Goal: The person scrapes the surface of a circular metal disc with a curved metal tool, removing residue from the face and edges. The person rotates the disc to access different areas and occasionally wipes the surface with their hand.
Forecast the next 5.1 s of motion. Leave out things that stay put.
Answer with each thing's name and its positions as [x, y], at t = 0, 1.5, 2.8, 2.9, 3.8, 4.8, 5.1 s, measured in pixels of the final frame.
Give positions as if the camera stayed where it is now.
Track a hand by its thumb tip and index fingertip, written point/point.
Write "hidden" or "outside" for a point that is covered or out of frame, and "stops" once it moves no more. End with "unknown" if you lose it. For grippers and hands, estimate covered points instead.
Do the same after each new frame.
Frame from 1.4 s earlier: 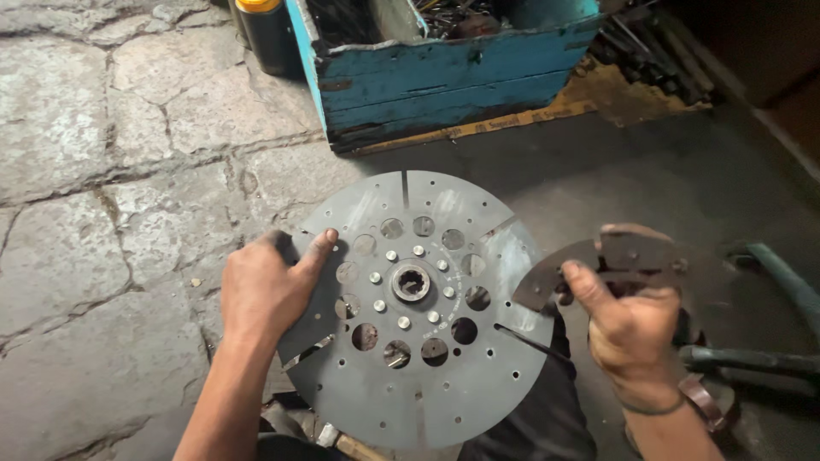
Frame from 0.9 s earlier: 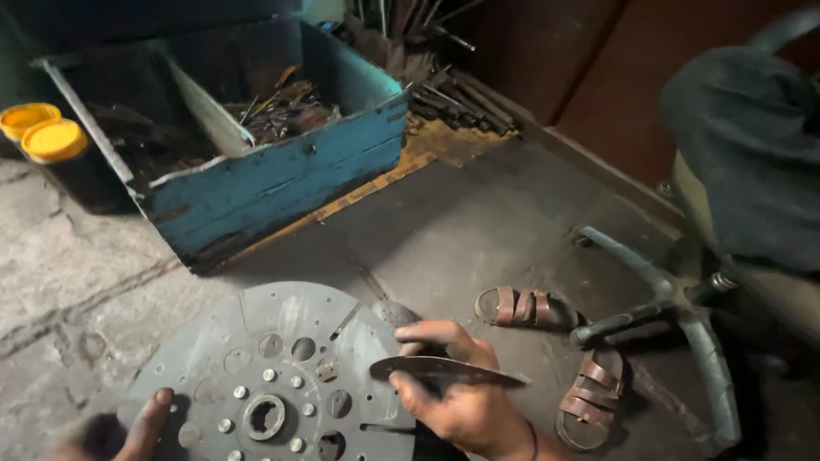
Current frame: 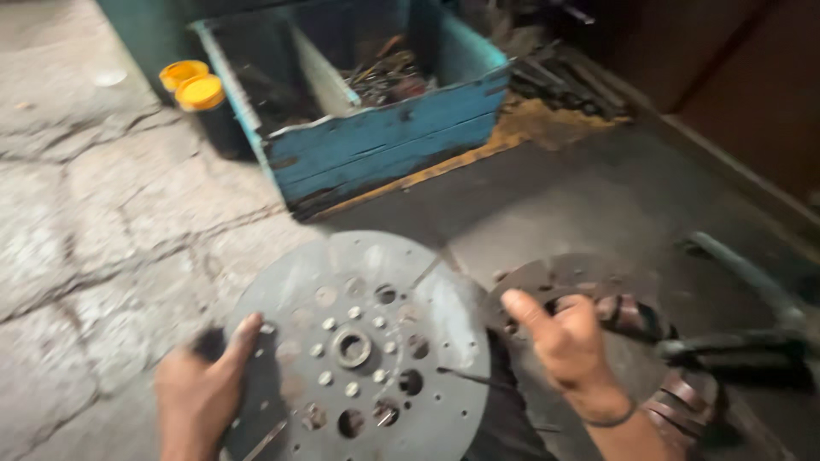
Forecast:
curved flat metal scraper: [577, 275] [532, 253] [541, 270] [539, 260] [524, 241] [514, 238] [502, 241]
left hand: [251, 326]/[231, 354] [256, 317]/[222, 340] [260, 319]/[223, 338] [263, 319]/[227, 342] [267, 319]/[229, 339] [262, 317]/[227, 338] [262, 320]/[230, 346]
right hand: [509, 299]/[502, 296] [481, 277]/[481, 267] [494, 299]/[493, 287] [486, 293]/[486, 281] [478, 263]/[476, 265] [463, 256]/[467, 253] [458, 262]/[461, 265]

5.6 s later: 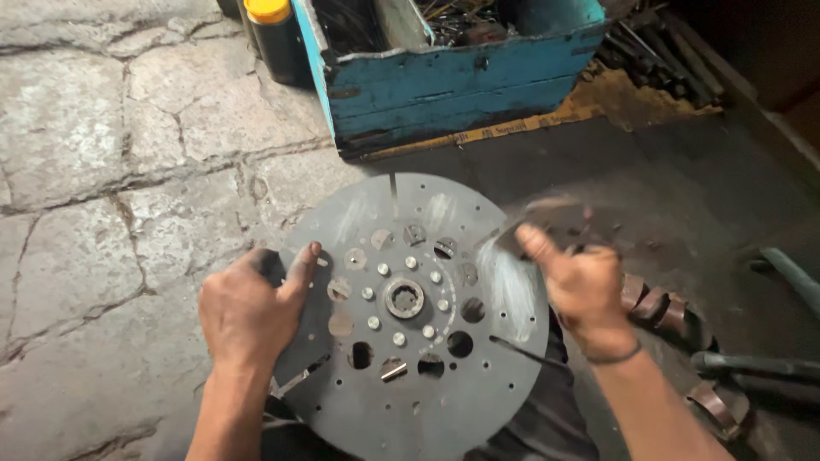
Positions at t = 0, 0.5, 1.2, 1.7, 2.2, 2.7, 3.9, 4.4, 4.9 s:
curved flat metal scraper: [589, 220] [588, 208] [576, 183] [564, 198] [553, 205] [563, 197] [562, 200] [567, 197] [563, 188]
right hand: [525, 225]/[532, 214] [521, 220]/[523, 211] [508, 201]/[506, 201] [508, 209]/[506, 207] [503, 215]/[503, 213] [508, 212]/[508, 211] [497, 222]/[498, 220] [506, 221]/[506, 218] [501, 216]/[501, 216]

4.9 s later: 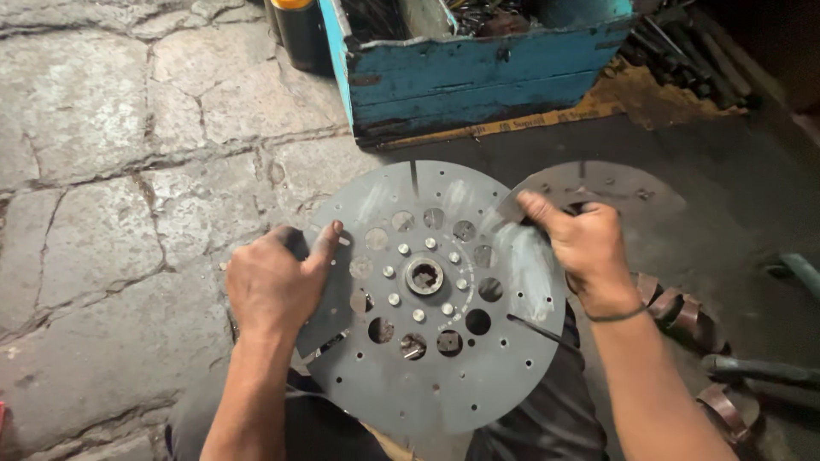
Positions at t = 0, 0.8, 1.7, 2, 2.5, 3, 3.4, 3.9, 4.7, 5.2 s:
curved flat metal scraper: [584, 183] [653, 195] [652, 196] [650, 190] [622, 208] [600, 271] [592, 282] [602, 265] [607, 244] [598, 239]
right hand: [521, 209]/[521, 209] [586, 190]/[587, 216] [584, 209]/[580, 202] [593, 211]/[575, 203] [628, 206]/[583, 184] [557, 279]/[597, 221] [544, 294]/[568, 253] [560, 285]/[585, 252] [562, 266]/[587, 239] [559, 262]/[583, 236]

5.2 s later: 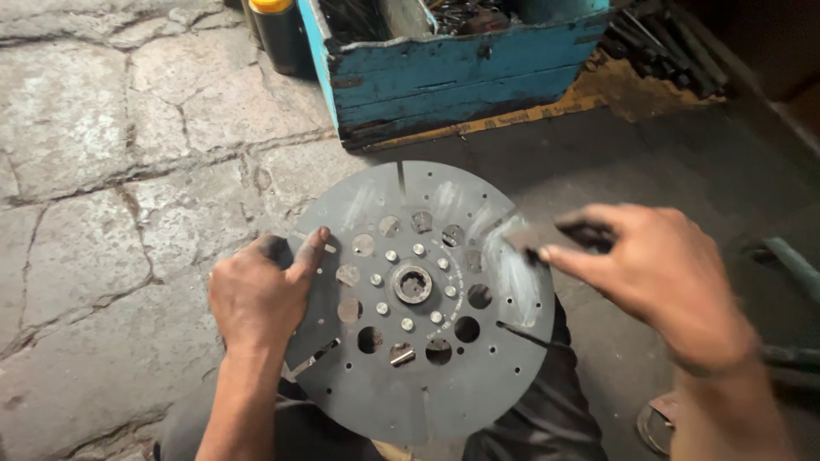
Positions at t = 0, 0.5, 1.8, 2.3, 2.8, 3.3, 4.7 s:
gray perforated metal disc: [415, 301] [414, 295] [415, 298] [426, 304] stops
curved flat metal scraper: [583, 234] [579, 227] [554, 253] [566, 219] [485, 223] [426, 220] [411, 256]
left hand: [325, 235]/[284, 255] [319, 234]/[284, 252] [322, 236]/[286, 257] [318, 237]/[292, 265] [300, 232]/[307, 249] [296, 232]/[298, 247] [293, 231]/[296, 247]
right hand: [545, 259]/[568, 231] [552, 257]/[571, 233] [570, 256]/[533, 218] [631, 259]/[547, 179] [540, 249]/[484, 194] [462, 262]/[437, 203] [441, 228]/[430, 217]

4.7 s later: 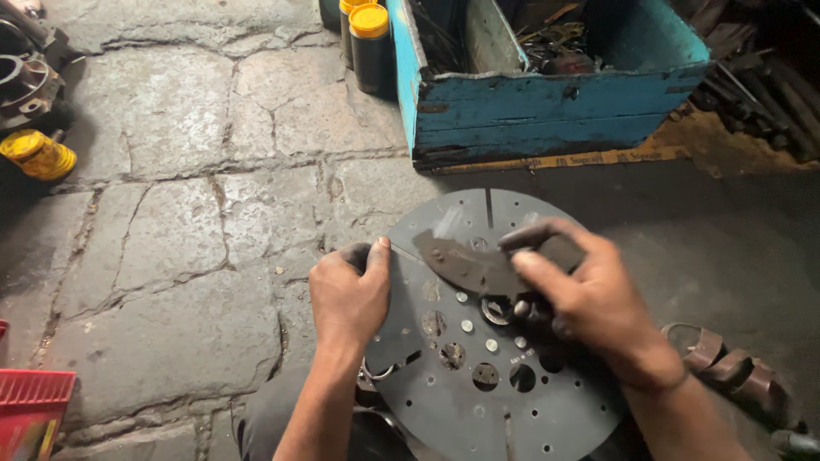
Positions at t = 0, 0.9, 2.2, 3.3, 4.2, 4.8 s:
gray perforated metal disc: [498, 324] [409, 360] [422, 358] [430, 363] [430, 365] [425, 357]
curved flat metal scraper: [493, 275] [566, 274] [619, 257] [610, 265] [560, 289] [603, 330]
left hand: [383, 237]/[379, 252] [311, 322]/[272, 336] [444, 236]/[407, 223] [473, 285]/[450, 255] [469, 286]/[450, 263] [464, 289]/[452, 274]
right hand: [528, 253]/[517, 241] [574, 259]/[561, 255] [599, 252]/[598, 252] [563, 296]/[554, 282] [555, 300]/[537, 288] [550, 321]/[537, 307]

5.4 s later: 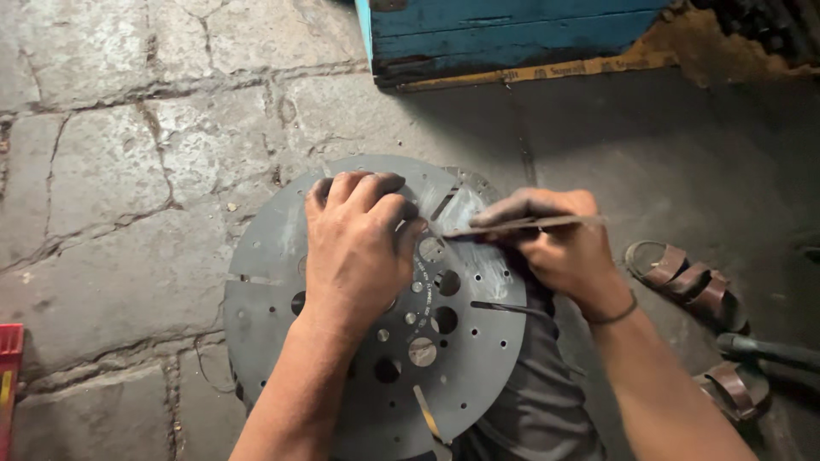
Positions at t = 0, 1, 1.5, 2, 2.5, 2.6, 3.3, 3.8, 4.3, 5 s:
gray perforated metal disc: [375, 307] [375, 307] [376, 306] [378, 308] [381, 309] [383, 311] [383, 313] stops
curved flat metal scraper: [532, 224] [548, 210] [568, 197] [578, 195] [571, 192] [572, 194] [579, 252] [578, 249] [550, 221] [567, 247]
right hand: [517, 235]/[489, 220] [528, 227]/[507, 205] [524, 210]/[515, 196] [535, 209]/[527, 197] [545, 216]/[521, 196] [549, 218]/[520, 198] [551, 253]/[535, 243] [547, 256]/[532, 244] [542, 234]/[522, 218] [557, 254]/[538, 241]

